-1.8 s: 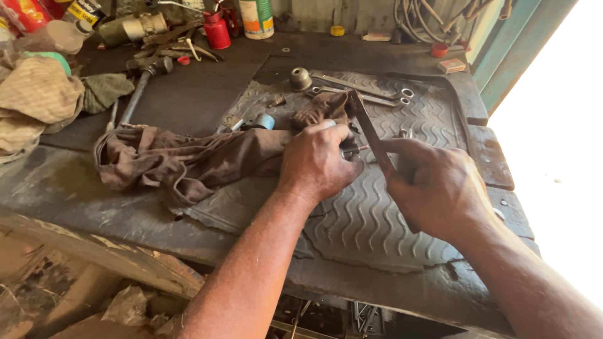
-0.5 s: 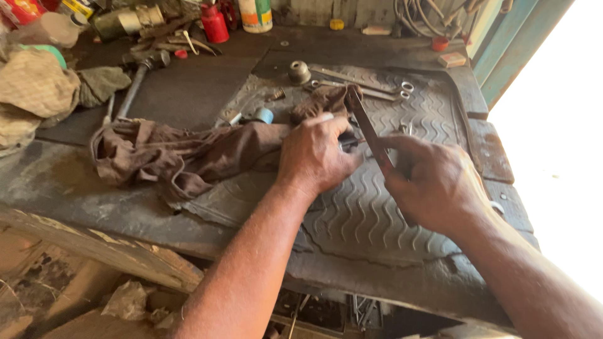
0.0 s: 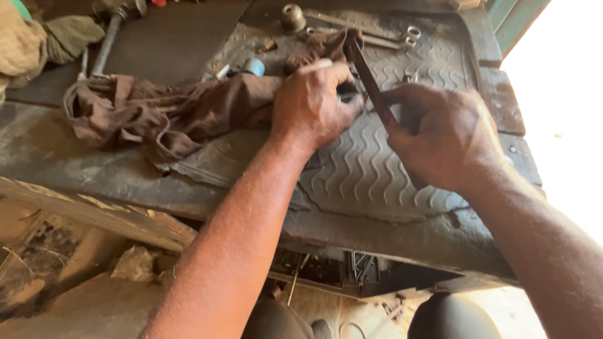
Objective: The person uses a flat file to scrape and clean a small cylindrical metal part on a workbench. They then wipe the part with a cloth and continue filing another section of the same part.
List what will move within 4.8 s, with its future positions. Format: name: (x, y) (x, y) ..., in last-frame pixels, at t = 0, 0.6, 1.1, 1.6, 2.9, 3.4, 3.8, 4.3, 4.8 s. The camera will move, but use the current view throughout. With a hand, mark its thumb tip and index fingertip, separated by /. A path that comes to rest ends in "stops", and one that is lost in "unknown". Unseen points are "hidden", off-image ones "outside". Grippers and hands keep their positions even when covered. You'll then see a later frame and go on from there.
long flat rusty file blade: (383, 109) (384, 110) (375, 99) (360, 82) (362, 90) (359, 88) (361, 101) (364, 103) (365, 108)
small cylindrical metal part: (348, 92) (349, 93) (346, 91) (342, 95) hidden hidden hidden (336, 96) (336, 96)
left hand: (368, 92)/(352, 86) (364, 96)/(354, 89) (361, 98)/(353, 85) (360, 96)/(360, 71) unknown
right hand: (395, 127)/(382, 101) (394, 124)/(380, 97) (385, 120)/(375, 85) (357, 82)/(359, 38) (366, 98)/(357, 89) (364, 99)/(359, 85) (372, 118)/(355, 75) (376, 118)/(356, 84) (379, 125)/(356, 90)

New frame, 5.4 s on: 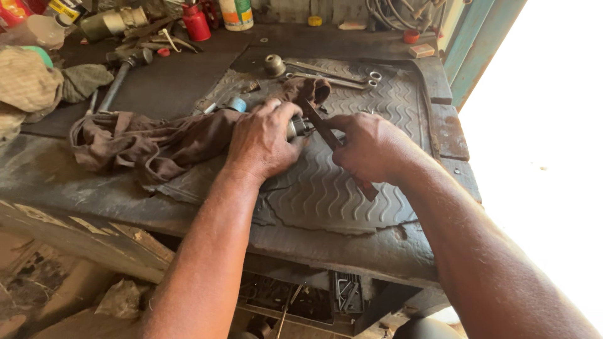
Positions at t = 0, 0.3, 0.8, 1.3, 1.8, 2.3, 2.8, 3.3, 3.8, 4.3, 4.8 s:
long flat rusty file blade: (335, 145) (334, 142) (333, 144) (344, 123) (335, 141) (332, 139) (331, 137) (334, 132) (335, 138) (334, 138) (357, 71)
small cylindrical metal part: (298, 127) (292, 124) (289, 119) (293, 121) (297, 130) (301, 129) (301, 129) (303, 127) (306, 129) (310, 133) (314, 145)
left hand: (307, 138)/(298, 111) (308, 127)/(296, 110) (295, 109)/(285, 107) (300, 113)/(282, 118) (308, 120)/(297, 122) (308, 119)/(296, 126) (308, 119)/(295, 125) (308, 121)/(296, 126) (310, 120)/(299, 128) (318, 129)/(312, 126) (312, 132)/(312, 133)
right hand: (342, 158)/(328, 127) (339, 157)/(324, 124) (340, 158)/(326, 126) (342, 133)/(339, 104) (343, 151)/(327, 121) (337, 145)/(323, 118) (338, 147)/(323, 121) (342, 146)/(330, 113) (341, 153)/(331, 122) (334, 142)/(326, 113) (353, 122)/(366, 105)

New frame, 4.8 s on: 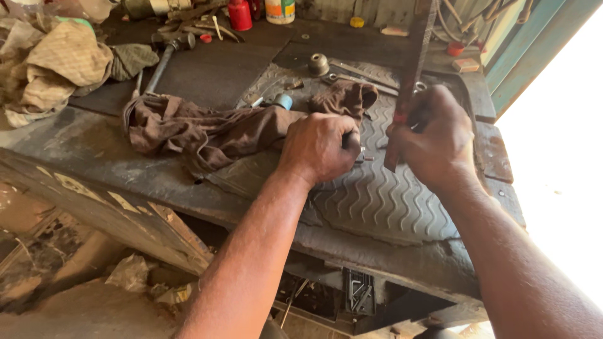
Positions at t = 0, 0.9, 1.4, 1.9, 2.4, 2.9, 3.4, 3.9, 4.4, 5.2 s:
long flat rusty file blade: (409, 80) (432, 90) (438, 87) (438, 85) (428, 89) (432, 88) (415, 91) (408, 89) (400, 91) (417, 94)
right hand: (396, 130)/(413, 115) (384, 134)/(394, 114) (385, 133)/(401, 115) (383, 134)/(399, 116) (379, 137)/(393, 120) (383, 132)/(399, 113) (375, 133)/(391, 113) (371, 133)/(388, 110) (374, 129)/(379, 103) (388, 128)/(394, 103)

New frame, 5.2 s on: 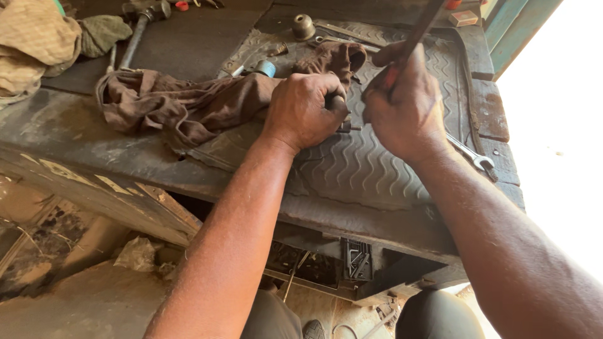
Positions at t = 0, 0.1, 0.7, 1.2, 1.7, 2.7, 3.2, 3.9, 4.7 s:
long flat rusty file blade: (407, 49) (393, 50) (389, 51) (390, 48) (387, 53) (397, 55) (402, 47) (407, 52) (386, 51)
right hand: (377, 89)/(383, 60) (369, 96)/(374, 64) (371, 95)/(375, 68) (367, 101)/(378, 70) (370, 94)/(378, 64) (380, 87)/(386, 60) (381, 82)/(386, 55) (383, 91)/(391, 60) (369, 91)/(380, 61)

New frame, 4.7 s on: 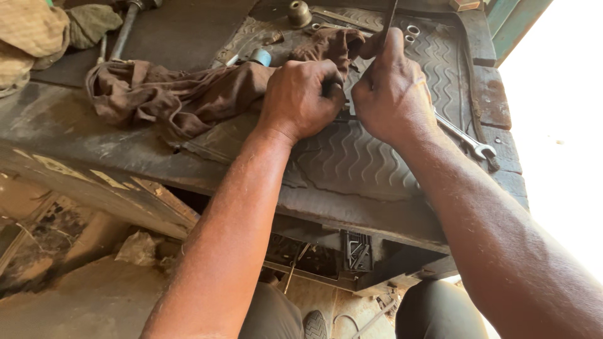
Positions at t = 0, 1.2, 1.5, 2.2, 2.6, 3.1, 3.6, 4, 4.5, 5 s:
long flat rusty file blade: (385, 36) (397, 41) (382, 41) (402, 16) (423, 2) (413, 6) (415, 12) (420, 13) (422, 17) (411, 15)
left hand: (339, 85)/(338, 80) (335, 81)/(336, 82) (340, 84)/(338, 82) (350, 104)/(342, 85) (353, 100)/(341, 77) (349, 67)/(334, 69) (355, 73)/(338, 77) (343, 63)/(336, 62) (342, 65)/(338, 61) (338, 67)/(335, 64)
right hand: (368, 79)/(378, 47) (379, 74)/(384, 43) (367, 76)/(375, 45) (367, 77)/(378, 47) (360, 64)/(377, 52) (359, 74)/(371, 61) (362, 73)/(376, 58) (369, 73)/(380, 58) (373, 71)/(386, 49) (367, 75)/(377, 59)

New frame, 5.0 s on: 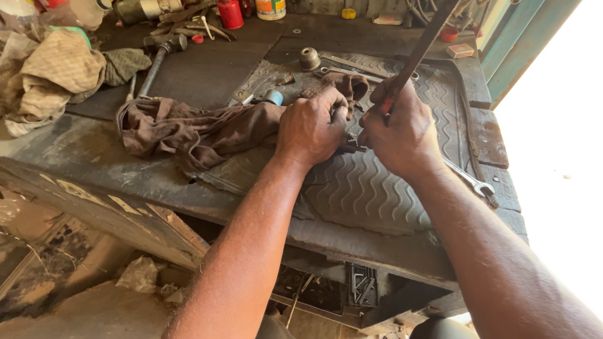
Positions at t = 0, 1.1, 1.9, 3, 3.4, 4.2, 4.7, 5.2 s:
long flat rusty file blade: (411, 66) (400, 79) (395, 80) (388, 78) (396, 70) (411, 68) (442, 70) (450, 73)
left hand: (344, 109)/(342, 105) (346, 110)/(342, 111) (345, 110)/(340, 112) (338, 115)/(328, 117) (340, 115)/(335, 114) (355, 116)/(347, 115) stops
right hand: (372, 116)/(380, 102) (367, 119)/(378, 103) (368, 114)/(378, 96) (367, 105)/(370, 94) (368, 111)/(369, 101) (383, 110)/(388, 89) (392, 102)/(386, 114) (395, 98)/(389, 106)

